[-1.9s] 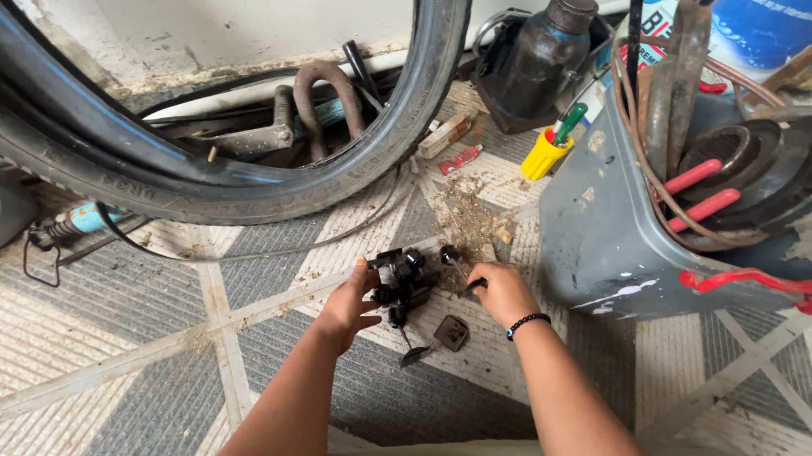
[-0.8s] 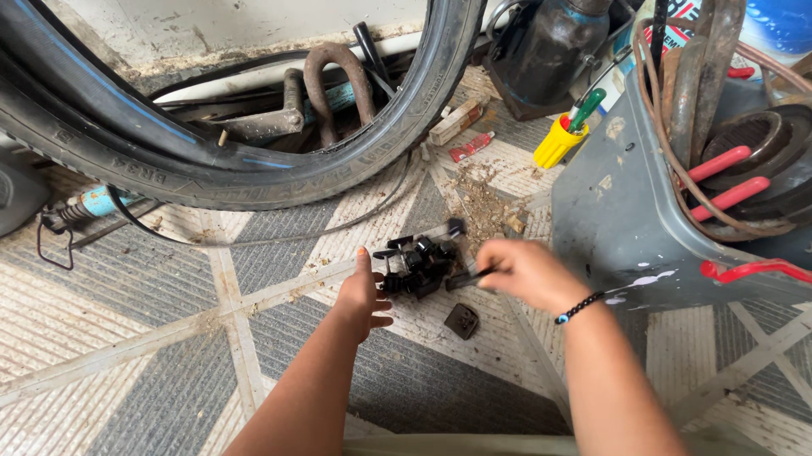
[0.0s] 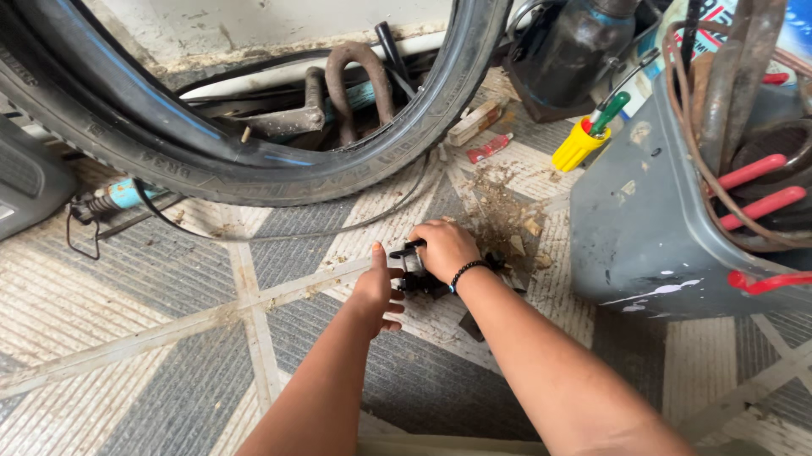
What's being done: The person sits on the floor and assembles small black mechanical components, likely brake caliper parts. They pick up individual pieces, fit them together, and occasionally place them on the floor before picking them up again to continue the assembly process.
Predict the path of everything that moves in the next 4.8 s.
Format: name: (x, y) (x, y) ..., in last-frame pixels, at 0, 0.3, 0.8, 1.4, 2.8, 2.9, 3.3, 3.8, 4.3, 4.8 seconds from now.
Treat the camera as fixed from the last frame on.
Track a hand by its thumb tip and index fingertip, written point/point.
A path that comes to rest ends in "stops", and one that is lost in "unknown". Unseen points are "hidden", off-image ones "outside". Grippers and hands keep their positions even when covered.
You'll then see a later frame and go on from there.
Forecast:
black bolt with plate and knob: (405, 266) (393, 272) (378, 260) (371, 263) (359, 252) stops
black bolt with plate and knob: hidden hidden (398, 253) (399, 253) (390, 261) (390, 261) (382, 252) (388, 266) stops
black bolt with plate and knob: hidden hidden hidden hidden (439, 262) (439, 262) (439, 262) (422, 273) (412, 260) (418, 263)
left hand: (378, 246)/(398, 272) (353, 240)/(376, 267) (376, 269)/(378, 248) (349, 242)/(349, 243) (411, 275)/(427, 276) (395, 277)/(408, 283) (384, 259)/(394, 262) (357, 248)/(370, 244) (363, 247)/(373, 246) (366, 247)/(377, 247)
right hand: (420, 250)/(413, 239) (407, 255)/(402, 243) (396, 305)/(385, 273) (400, 270)/(405, 258) (452, 292)/(451, 270) (451, 287)/(457, 270) (459, 288)/(458, 287) (423, 263)/(424, 263) (413, 277)/(426, 261) (432, 283)/(423, 263)

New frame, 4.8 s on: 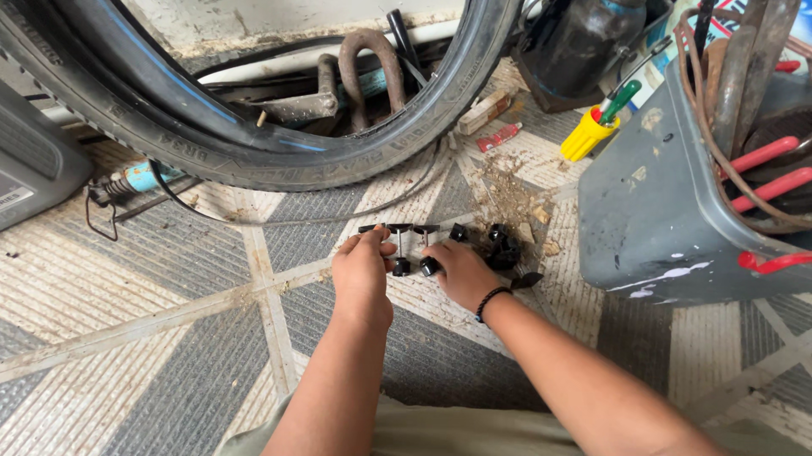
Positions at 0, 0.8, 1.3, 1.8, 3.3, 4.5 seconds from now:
black bolt with plate and knob: (475, 233) (480, 224) (477, 223) (456, 245) (451, 251) (451, 251)
black bolt with plate and knob: (501, 253) (501, 253) (501, 253) (501, 253) (486, 232) (347, 253)
left hand: (378, 232)/(388, 233) (388, 234)/(400, 235) (386, 236)/(399, 236) (390, 235)/(402, 239) (396, 239)/(411, 241) (364, 262)/(342, 270)
right hand: (439, 270)/(430, 251) (489, 219)/(494, 200) (471, 230)/(490, 225) (446, 264)/(462, 262) (479, 242)/(485, 227) (371, 268)/(359, 270)

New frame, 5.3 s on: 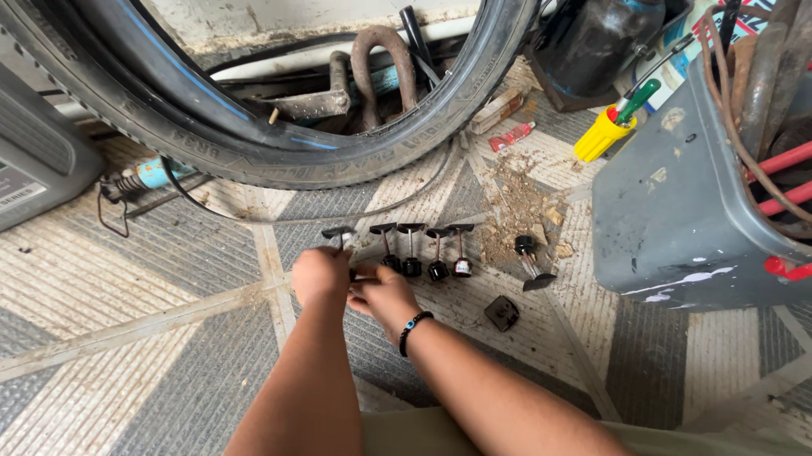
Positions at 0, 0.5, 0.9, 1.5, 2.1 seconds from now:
black bolt with plate and knob: (532, 263) (532, 263) (532, 263) (529, 262) (395, 256)
left hand: (349, 253)/(341, 255) (360, 250)/(354, 253) (354, 249)/(348, 248) (365, 250)/(347, 248) (367, 292)/(351, 259)
right hand: (356, 284)/(352, 273) (362, 280)/(366, 268) (384, 267)/(383, 264) (520, 282)/(538, 265) (414, 233)/(405, 243)

